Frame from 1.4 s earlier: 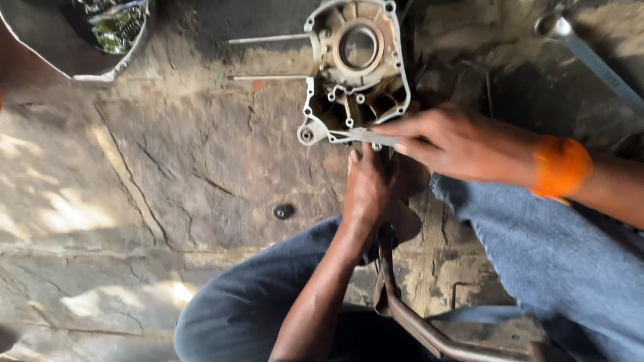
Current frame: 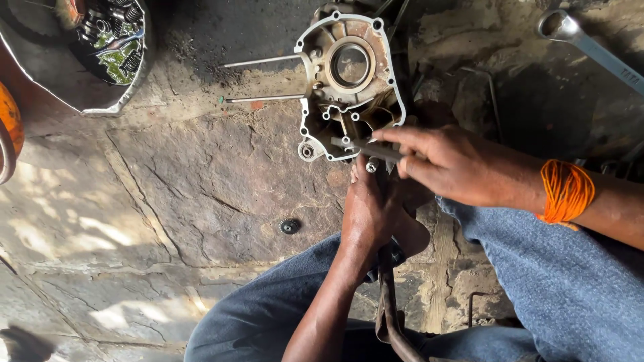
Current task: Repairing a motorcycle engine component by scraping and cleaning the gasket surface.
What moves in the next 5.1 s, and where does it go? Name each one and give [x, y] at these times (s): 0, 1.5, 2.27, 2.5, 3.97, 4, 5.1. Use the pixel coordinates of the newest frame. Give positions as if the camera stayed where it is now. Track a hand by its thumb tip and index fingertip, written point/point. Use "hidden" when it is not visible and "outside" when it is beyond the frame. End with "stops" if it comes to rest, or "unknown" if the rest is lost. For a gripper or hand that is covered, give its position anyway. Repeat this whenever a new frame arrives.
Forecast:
flat metal hand file: [378, 151] [376, 152] [382, 156] [384, 151] [362, 173] [362, 175] [365, 149]
bent metal brake pedal lever: [394, 334] [398, 317] [396, 324] [401, 315] [400, 323] stops
left hand: [397, 182]/[367, 147] [403, 177]/[374, 149] [400, 178]/[373, 152] [402, 177]/[377, 154] [346, 173]/[358, 171] [337, 171]/[351, 169] [365, 171]/[360, 151]
right hand: [401, 165]/[380, 139] [391, 165]/[369, 145] [398, 168]/[377, 150] [400, 176]/[376, 156] [413, 194]/[381, 175] [413, 196]/[384, 176] [428, 163]/[423, 133]

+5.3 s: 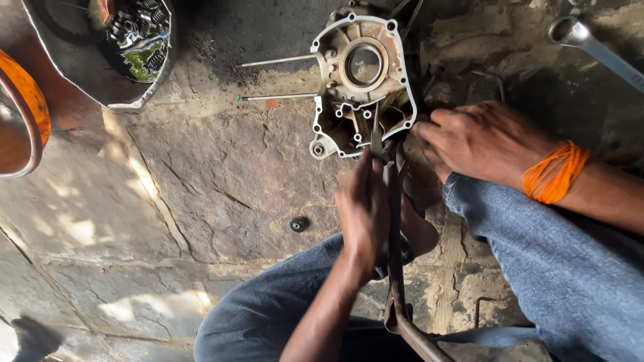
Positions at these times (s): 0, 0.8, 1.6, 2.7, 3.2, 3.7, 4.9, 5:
flat metal hand file: [376, 147] [381, 133] [378, 156] [374, 158] [376, 144] [374, 153] [368, 149] [373, 141]
left hand: [373, 165]/[368, 144] [381, 154]/[373, 137] [376, 167]/[380, 149] [376, 169]/[373, 152] [380, 160]/[377, 145] [375, 169]/[375, 151] [358, 160]/[349, 144] [351, 157]/[340, 135]
right hand: [432, 152]/[431, 130] [434, 149]/[442, 125] [436, 144]/[435, 116] [450, 127]/[443, 110] [451, 125]/[446, 112] [459, 113]/[448, 103] [407, 154]/[389, 131] [419, 147]/[407, 127]

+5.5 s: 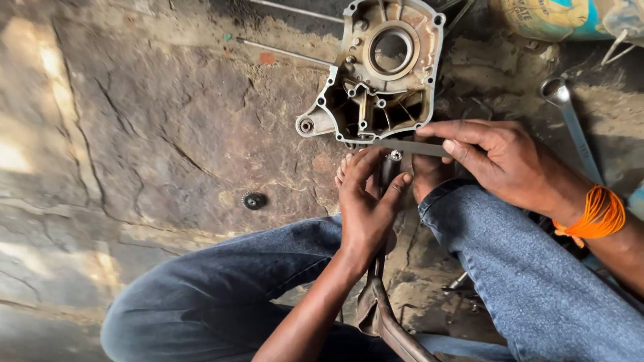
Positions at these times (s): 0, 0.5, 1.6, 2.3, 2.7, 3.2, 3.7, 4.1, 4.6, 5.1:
flat metal hand file: [415, 148] [418, 149] [396, 144] [400, 144] [417, 152] [397, 147] [415, 150] [407, 149] [483, 141] outside
bent metal brake pedal lever: [383, 316] [395, 319] [390, 321] [385, 318] [385, 320] [383, 318] [381, 319] [380, 323] [393, 292] [430, 266]
left hand: [407, 179]/[387, 150] [407, 177]/[392, 147] [405, 174]/[393, 145] [404, 175]/[391, 145] [403, 177]/[392, 147] [405, 177]/[392, 148] [403, 176]/[390, 149] [404, 176]/[390, 148] [410, 166]/[399, 131] [433, 153]/[413, 120]
right hand: [443, 148]/[426, 133] [444, 161]/[422, 137] [436, 161]/[407, 141] [432, 162]/[406, 142] [442, 166]/[413, 147] [431, 170]/[403, 144] [445, 176]/[415, 150] [432, 172]/[409, 143] [517, 165]/[489, 131] outside

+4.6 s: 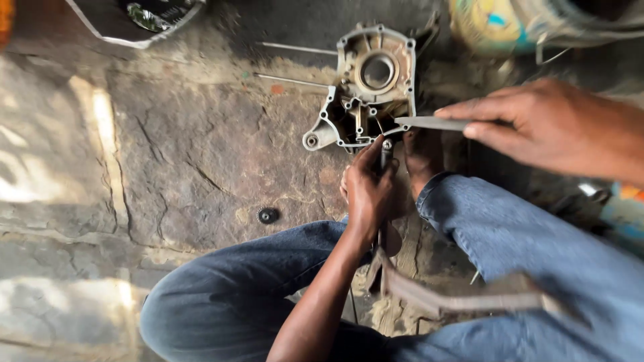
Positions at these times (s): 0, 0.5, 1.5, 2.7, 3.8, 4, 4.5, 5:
flat metal hand file: [443, 124] outside [417, 134] [399, 134] [408, 137] [398, 129] [392, 126] [425, 139]
bent metal brake pedal lever: [394, 284] [428, 203] [413, 196] [415, 249] [423, 256] [421, 254] [416, 252] [416, 242]
left hand: [393, 162]/[381, 135] [410, 148]/[391, 125] [401, 133]/[384, 103] [410, 133]/[402, 109] [411, 135]/[403, 106] [411, 136]/[403, 104] [408, 139]/[400, 106] [411, 129]/[397, 105]
right hand: [471, 137]/[446, 116] outside [442, 155]/[424, 140] [434, 166]/[406, 138] [440, 169]/[413, 139] [440, 168]/[411, 137] [440, 168]/[413, 137] [446, 154]/[442, 126]

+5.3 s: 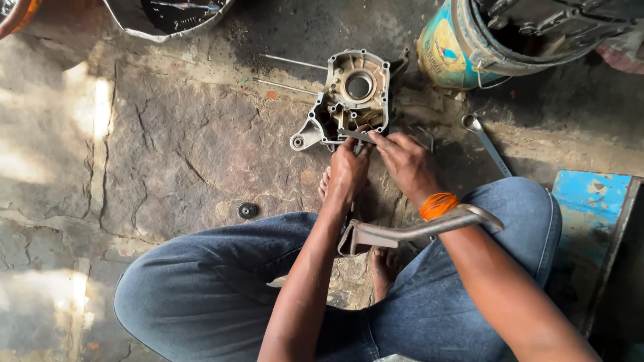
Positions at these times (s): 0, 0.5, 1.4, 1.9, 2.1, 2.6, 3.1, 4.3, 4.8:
flat metal hand file: [363, 137] [367, 139] [366, 129] [368, 134] [367, 125] [363, 146] [361, 135] [353, 139] [344, 139]
bent metal brake pedal lever: [362, 231] [359, 228] [355, 227] [348, 236] [346, 235] [341, 233] [345, 228] [354, 227] [353, 226]
left hand: [369, 144]/[361, 126] [365, 144]/[359, 125] [362, 147]/[357, 124] [363, 146]/[355, 125] [362, 150]/[357, 129] [357, 149]/[358, 125] [363, 144]/[359, 126] [359, 145]/[355, 127] [357, 144]/[354, 127]
right hand: [382, 152]/[372, 133] [376, 150]/[370, 132] [371, 149]/[366, 128] [371, 150]/[366, 132] [370, 147]/[364, 130] [375, 162]/[371, 143] [369, 149]/[374, 138] [371, 153]/[366, 140] [370, 154]/[362, 143]

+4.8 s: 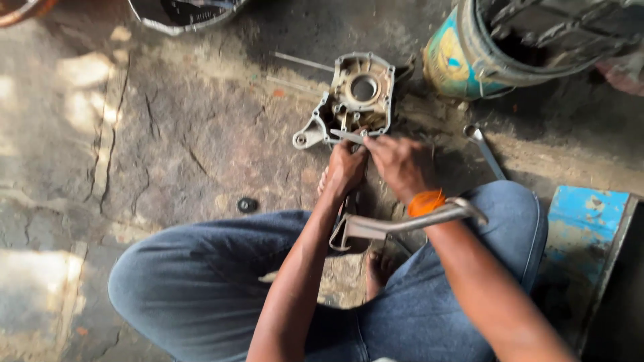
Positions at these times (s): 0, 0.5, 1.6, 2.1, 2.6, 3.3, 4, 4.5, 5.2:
flat metal hand file: [354, 138] [399, 127] hidden hidden [382, 129] [363, 117] [366, 113] [363, 116] [384, 91]
bent metal brake pedal lever: [356, 224] [361, 221] [396, 180] [410, 175] [421, 171] [358, 210] [351, 213] [354, 214] [357, 204]
left hand: [367, 145]/[366, 128] [366, 141]/[354, 133] [412, 158]/[404, 170] unknown
right hand: [379, 154]/[371, 142] [398, 139]/[400, 126] unknown

